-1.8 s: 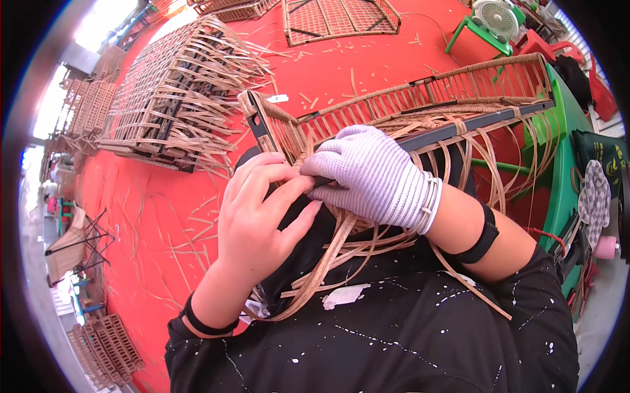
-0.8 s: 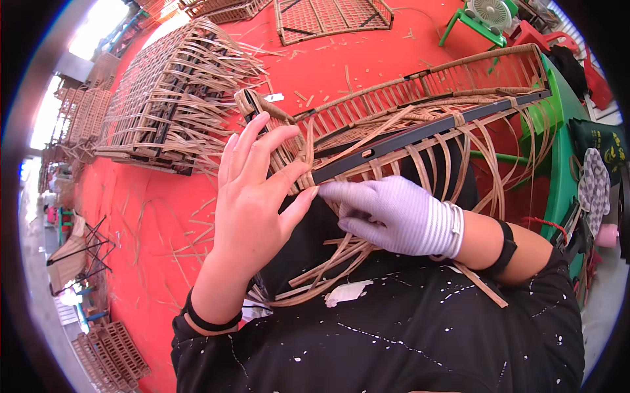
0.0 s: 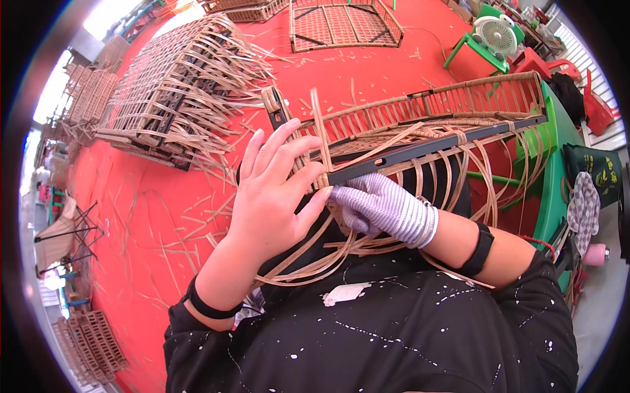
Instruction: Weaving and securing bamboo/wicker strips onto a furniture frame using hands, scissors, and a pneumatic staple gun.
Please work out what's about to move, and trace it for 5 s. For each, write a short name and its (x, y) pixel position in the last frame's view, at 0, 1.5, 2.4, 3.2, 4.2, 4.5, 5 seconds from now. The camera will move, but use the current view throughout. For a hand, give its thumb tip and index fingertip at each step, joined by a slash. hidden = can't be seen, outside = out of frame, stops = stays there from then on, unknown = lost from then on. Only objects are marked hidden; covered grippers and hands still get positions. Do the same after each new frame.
wicker-covered metal furniture frame: (408, 133) (428, 119) (368, 126) (366, 132) (362, 133) (367, 130) (367, 130)
long tan wicker strip: (321, 133) (329, 141) (373, 252) (365, 247) (361, 255) stops
left hand: (320, 191)/(318, 173) (330, 196)/(326, 175) (345, 240)/(354, 220) (347, 233)/(350, 210) (349, 249)/(352, 227) (349, 248)/(351, 225) (346, 245)/(351, 223)
right hand: (329, 192)/(329, 206) (312, 88)/(333, 93) (374, 181)/(359, 161) (363, 196)/(344, 182) (351, 190)/(344, 174) (354, 191)/(345, 176) (347, 191)/(341, 174)

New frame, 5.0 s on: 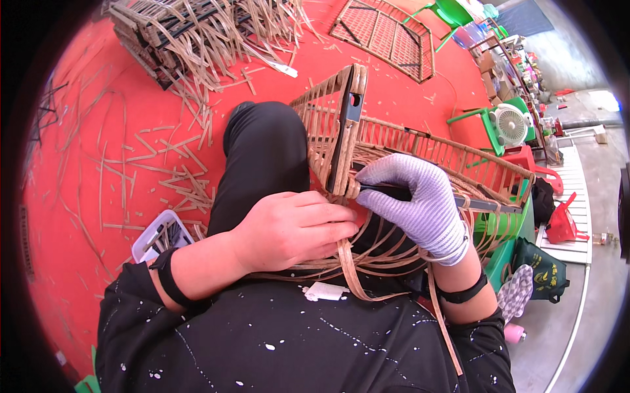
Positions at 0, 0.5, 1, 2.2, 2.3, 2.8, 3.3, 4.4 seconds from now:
wicker-covered metal furniture frame: (413, 154) (414, 155) (429, 168) (445, 174) (445, 174) (427, 167) (420, 164) (439, 175)
long tan wicker strip: (346, 261) (366, 258) (403, 240) (352, 168) (348, 168) (343, 161) (327, 152) hidden
long tan wicker strip: hidden hidden hidden (348, 241) (348, 241) (322, 244) (307, 204) (337, 231)
left hand: (331, 248)/(351, 229) (341, 252)/(349, 237) (357, 261)/(351, 256) (368, 133)/(351, 129) (361, 131)/(346, 128) (348, 144)/(338, 128) (339, 138)/(330, 127) (341, 182)/(359, 161)
right hand: (362, 198)/(363, 178) (351, 200)/(355, 174) (343, 204)/(348, 177) (368, 201)/(375, 175) (367, 200)/(375, 173) (348, 228)/(347, 208) (367, 179)/(346, 148) (365, 189)/(349, 207)

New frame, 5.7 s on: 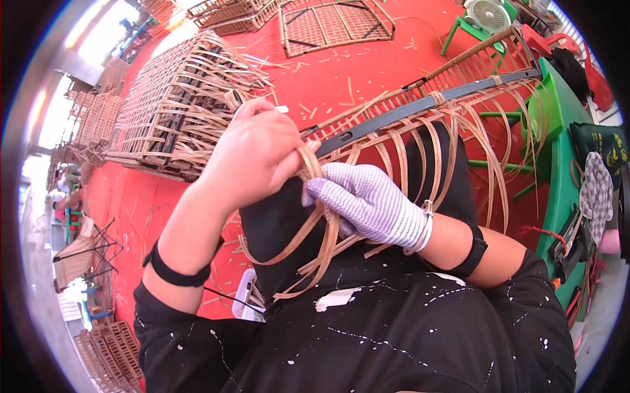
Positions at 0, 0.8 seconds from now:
wicker-covered metal furniture frame: (394, 110) (374, 89)
long tan wicker strip: (313, 172) (282, 98)
left hand: (312, 151)/(293, 153) (290, 109)/(287, 113)
right hand: (312, 185)/(311, 206) (331, 212)/(330, 219)

